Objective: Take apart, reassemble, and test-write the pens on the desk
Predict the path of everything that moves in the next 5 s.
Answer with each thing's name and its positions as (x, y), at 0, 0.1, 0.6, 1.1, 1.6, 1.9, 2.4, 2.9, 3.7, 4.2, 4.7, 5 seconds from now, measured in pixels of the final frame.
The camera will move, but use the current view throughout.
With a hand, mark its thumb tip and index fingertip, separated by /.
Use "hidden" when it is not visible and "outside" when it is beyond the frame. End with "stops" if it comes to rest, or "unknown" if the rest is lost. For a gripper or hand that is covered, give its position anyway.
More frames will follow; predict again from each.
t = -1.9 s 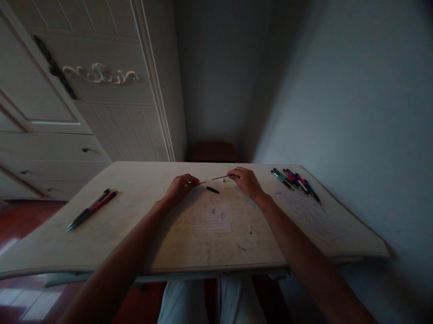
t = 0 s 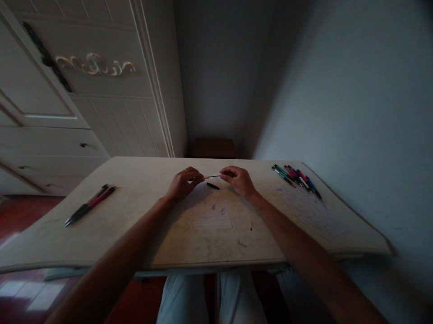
white pen barrel with black clicker: (195, 180) (195, 180) (194, 179) (195, 176) (196, 179) (195, 180) (197, 180) (197, 179) (197, 177) (195, 168) (199, 168) (197, 174)
left hand: (204, 179)/(204, 179) (204, 179)/(204, 179) (204, 178)/(203, 178) (203, 176)/(201, 172) (206, 179)/(205, 176) (205, 179)/(205, 176) (205, 180)/(205, 176) (206, 180)/(205, 176) (206, 177)/(202, 171) (202, 172)/(200, 167) (205, 172)/(204, 170) (205, 177)/(203, 172)
right hand: (220, 176)/(219, 173) (220, 175)/(220, 173) (220, 175)/(220, 173) (219, 176)/(219, 174) (220, 175)/(220, 173) (221, 176)/(222, 174) (220, 176)/(222, 173) (221, 176)/(223, 173) (220, 178)/(221, 175) (215, 181)/(213, 180) (213, 182)/(211, 184) (215, 179)/(215, 179)

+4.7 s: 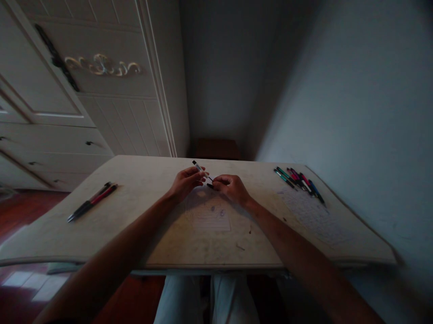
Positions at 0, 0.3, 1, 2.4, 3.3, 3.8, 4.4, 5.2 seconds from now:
white pen barrel with black clicker: (200, 168) (197, 175) (201, 181) (190, 176) (197, 182) stops
black pen grip section: (212, 187) (212, 187) (212, 187) (221, 174) (211, 181) stops
left hand: (205, 173)/(205, 171) (205, 178)/(203, 172) (207, 183)/(209, 179) (196, 175)/(198, 174) (202, 181)/(205, 180) stops
right hand: (213, 183)/(210, 185) (215, 180)/(215, 180) (215, 181)/(215, 176) (225, 175)/(226, 176) (215, 183)/(215, 181) (216, 179)/(214, 180) (218, 174)/(217, 181) (213, 184)/(215, 182)

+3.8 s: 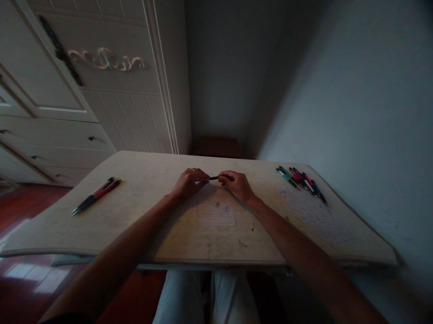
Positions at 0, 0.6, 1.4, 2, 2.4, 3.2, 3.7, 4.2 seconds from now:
white pen barrel with black clicker: (202, 180) (203, 179) (202, 179) (203, 180) (205, 178) (209, 173) stops
black pen grip section: (216, 178) (217, 178) (216, 179) (216, 180) (218, 177) (223, 173) stops
left hand: (208, 180)/(210, 180) (209, 180)/(210, 180) (208, 179)/(209, 179) (208, 181)/(209, 180) (211, 181)/(211, 173) (206, 170)/(204, 174) (204, 168)/(203, 172) (206, 171)/(204, 168)

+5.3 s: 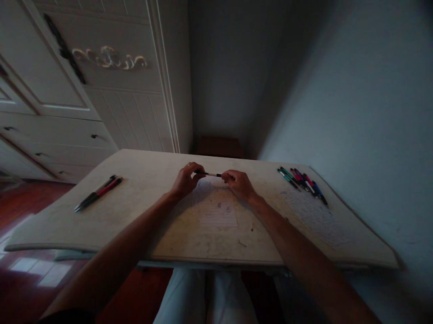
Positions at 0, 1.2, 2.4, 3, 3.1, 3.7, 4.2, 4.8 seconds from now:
left hand: (204, 174)/(203, 174) (199, 171)/(198, 171) (203, 174)/(201, 173) (207, 177)/(203, 163) (206, 173)/(201, 162) (205, 172)/(200, 160) (203, 170)/(201, 168) (204, 171)/(201, 169)
right hand: (222, 175)/(222, 182) (228, 174)/(226, 173) (226, 174)/(227, 171) (225, 171)/(225, 174) (226, 170)/(226, 174) (229, 169)/(229, 172) stops

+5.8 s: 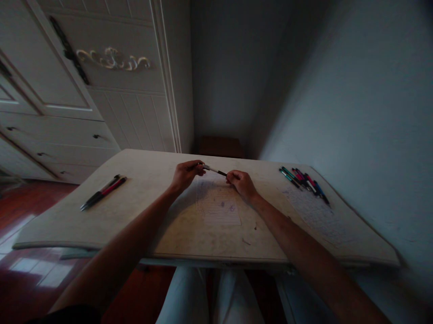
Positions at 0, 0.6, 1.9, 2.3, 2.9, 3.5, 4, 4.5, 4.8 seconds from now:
white pen barrel with black clicker: (210, 168) (208, 167) (183, 172) (185, 170) (186, 170) (194, 167) (195, 175) (202, 172) (209, 175)
black pen grip section: (223, 174) (220, 174) (195, 188) (194, 189) (195, 190) (202, 185) (198, 194) (207, 190) (213, 189)
small metal pen tip cone: hidden hidden (199, 193) (198, 195) (198, 196) (205, 191) (200, 201) (210, 199) (215, 198)
left hand: (204, 166)/(204, 166) (202, 163)/(203, 163) (181, 159)/(184, 161) (182, 159)/(188, 160) (183, 160)/(189, 161) (191, 159)/(194, 161) (194, 158)/(194, 171) (200, 159)/(203, 166) (208, 160)/(211, 166)
right hand: (227, 175)/(227, 181) (224, 176)/(225, 183) (230, 166)/(225, 178) (229, 167)/(225, 178) (228, 167)/(224, 179) (225, 169)/(221, 179) (214, 181)/(213, 192) (209, 190)/(209, 192) (210, 193)/(213, 194)

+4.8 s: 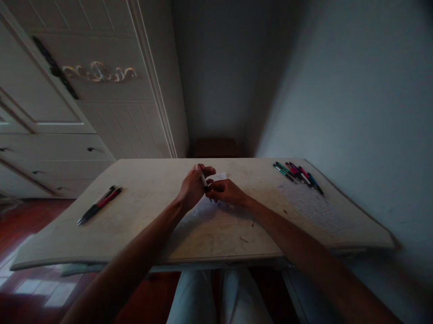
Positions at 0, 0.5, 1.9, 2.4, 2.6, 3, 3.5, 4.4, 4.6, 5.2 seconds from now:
white pen barrel with black clicker: (203, 177) (243, 181) stops
black pen grip section: (208, 191) (226, 183) (232, 189) (233, 189) (233, 189) (234, 187) (232, 190) stops
small metal pen tip cone: (210, 200) (219, 185) (227, 193) (227, 193) (228, 193) (229, 192) (227, 195) stops
left hand: (201, 163)/(204, 169) (206, 180)/(205, 172) (210, 186)/(211, 180) stops
right hand: (205, 195)/(208, 196) (223, 184)/(224, 183) (229, 190)/(228, 193) stops

